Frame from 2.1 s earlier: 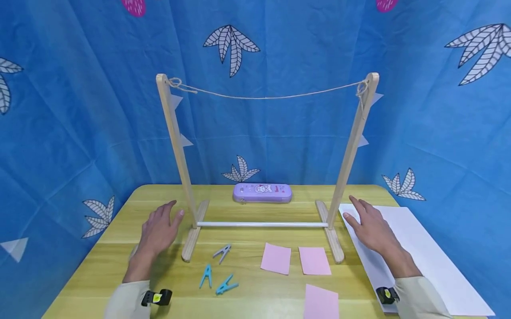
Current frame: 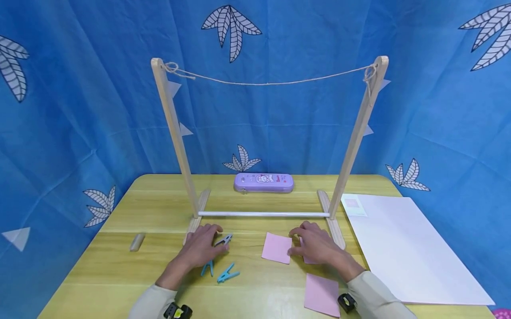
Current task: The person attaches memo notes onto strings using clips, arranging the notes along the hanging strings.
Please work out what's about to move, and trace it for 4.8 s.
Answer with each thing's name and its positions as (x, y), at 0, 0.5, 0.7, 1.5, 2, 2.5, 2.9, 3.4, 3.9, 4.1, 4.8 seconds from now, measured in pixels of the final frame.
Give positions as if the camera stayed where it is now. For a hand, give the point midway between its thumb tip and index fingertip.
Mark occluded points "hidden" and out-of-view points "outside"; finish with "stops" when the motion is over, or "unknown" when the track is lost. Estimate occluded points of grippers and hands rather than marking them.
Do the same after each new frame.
gray clothespin: (226, 240) (225, 240) (225, 240) (226, 241) (226, 241) (227, 239) (227, 231) (221, 219) (223, 193) (223, 186) (220, 148)
pink memo note: (277, 248) (277, 247) (277, 246) (278, 246) (278, 246) (279, 241) (280, 239) (281, 212) (273, 188) (270, 178) (259, 156)
left hand: (229, 237) (228, 242) (227, 244) (224, 246) (225, 247) (226, 242) (227, 233) (226, 215) (225, 192) (224, 184) (222, 144)
right hand: (290, 243) (289, 244) (288, 243) (290, 244) (287, 242) (286, 234) (286, 226) (290, 201) (283, 176) (280, 167) (270, 142)

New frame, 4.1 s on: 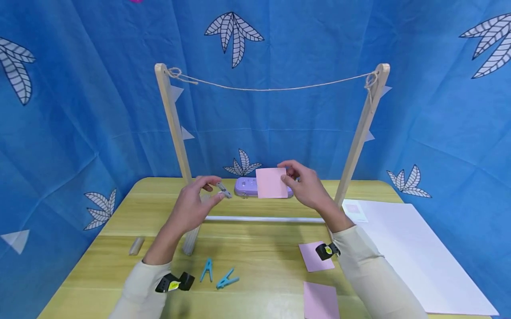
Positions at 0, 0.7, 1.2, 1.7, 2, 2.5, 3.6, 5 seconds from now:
gray clothespin: (224, 191) (222, 152) (218, 119) (211, 86) (208, 73) (212, 71) (214, 74) (215, 86)
pink memo note: (271, 183) (261, 160) (252, 144) (241, 130) (235, 124) (227, 115) (220, 111) (220, 109)
left hand: (225, 188) (224, 148) (218, 113) (211, 77) (206, 64) (211, 60) (213, 62) (217, 75)
right hand: (282, 172) (271, 147) (265, 133) (255, 119) (250, 115) (243, 104) (236, 100) (235, 100)

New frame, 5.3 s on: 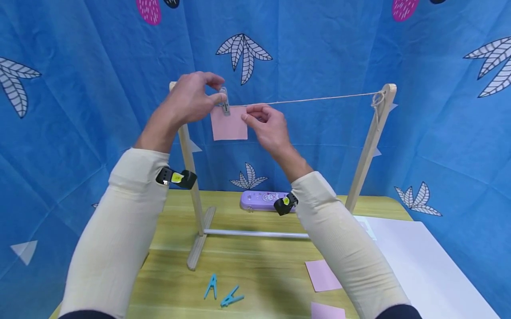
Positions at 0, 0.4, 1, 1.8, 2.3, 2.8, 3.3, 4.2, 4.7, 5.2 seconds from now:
left hand: (227, 89) (219, 87) (213, 125) (218, 179) (219, 203) (221, 224) (221, 248) (216, 284) (219, 286) (212, 283)
right hand: (245, 113) (251, 119) (273, 140) (298, 177) (312, 203) (320, 223) (321, 243) (324, 264) stops

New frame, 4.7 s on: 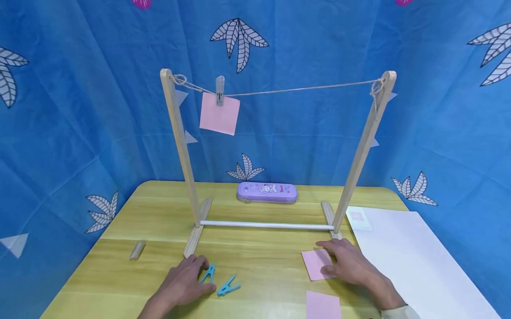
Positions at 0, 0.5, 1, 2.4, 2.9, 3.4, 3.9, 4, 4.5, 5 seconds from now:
blue clothespin: (209, 273) (209, 270) (209, 271) (219, 264) (220, 263) (223, 250) (231, 235) (231, 230) (233, 207) (233, 177)
pink memo note: (319, 264) (318, 264) (319, 265) (320, 264) (319, 261) (319, 254) (318, 231) (317, 225) (308, 205) (303, 188)
left hand: (216, 277) (209, 274) (209, 275) (215, 266) (216, 265) (219, 251) (224, 234) (224, 230) (226, 205) (226, 174)
right hand: (320, 254) (321, 255) (323, 255) (323, 256) (323, 253) (323, 241) (324, 220) (324, 215) (315, 192) (311, 175)

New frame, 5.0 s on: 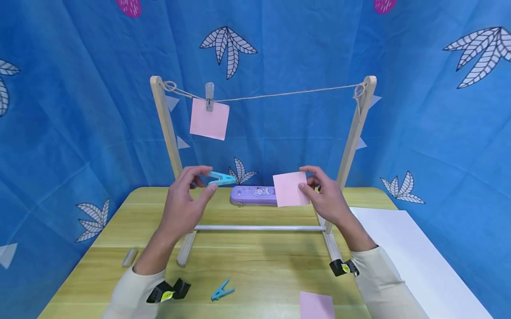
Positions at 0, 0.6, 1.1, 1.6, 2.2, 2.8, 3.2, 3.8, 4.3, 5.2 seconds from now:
blue clothespin: (223, 179) (226, 143) (226, 112) (236, 92) (241, 86) (247, 86) (246, 87) (247, 97) stops
pink memo note: (291, 189) (285, 171) (274, 157) (266, 138) (264, 127) (259, 123) (257, 121) (254, 119) stops
left hand: (217, 177) (220, 140) (221, 107) (230, 84) (239, 76) (245, 76) (246, 77) (249, 84) (251, 88) (237, 88)
right hand: (300, 177) (297, 160) (286, 144) (279, 129) (277, 115) (273, 111) (270, 112) (267, 113) (264, 114) (272, 127)

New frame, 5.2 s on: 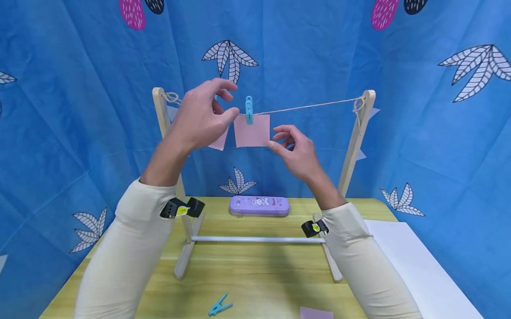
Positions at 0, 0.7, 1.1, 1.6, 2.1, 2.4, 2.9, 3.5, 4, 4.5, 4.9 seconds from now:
left hand: (239, 99) (221, 163) (220, 187) (225, 210) (231, 235) (233, 248) (233, 268) (233, 294) (220, 295) (217, 303) (221, 297)
right hand: (273, 137) (283, 172) (294, 188) (299, 215) (302, 237) (302, 251) (310, 269) (317, 300) (319, 307) (319, 313) (320, 311)

